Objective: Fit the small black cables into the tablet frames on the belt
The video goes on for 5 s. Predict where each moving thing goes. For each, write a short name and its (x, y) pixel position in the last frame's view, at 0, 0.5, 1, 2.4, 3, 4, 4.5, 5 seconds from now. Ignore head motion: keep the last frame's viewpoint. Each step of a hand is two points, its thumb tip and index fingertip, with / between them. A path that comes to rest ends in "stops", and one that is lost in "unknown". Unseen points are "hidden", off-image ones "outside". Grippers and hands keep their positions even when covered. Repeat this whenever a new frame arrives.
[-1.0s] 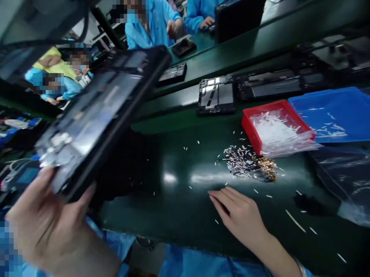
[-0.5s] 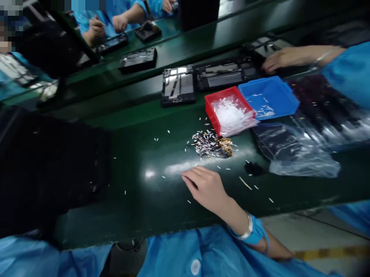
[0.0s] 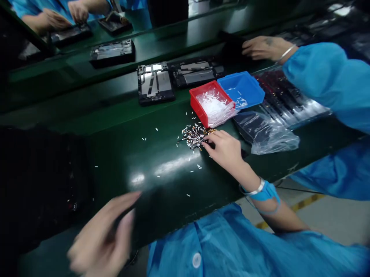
right hand: (205, 141)/(206, 142) (188, 135)/(188, 139) (204, 144)/(205, 147) (228, 171)/(223, 171) (245, 164)/(242, 166) (241, 166)/(238, 167) (218, 166)/(216, 168) (224, 170)/(214, 168)

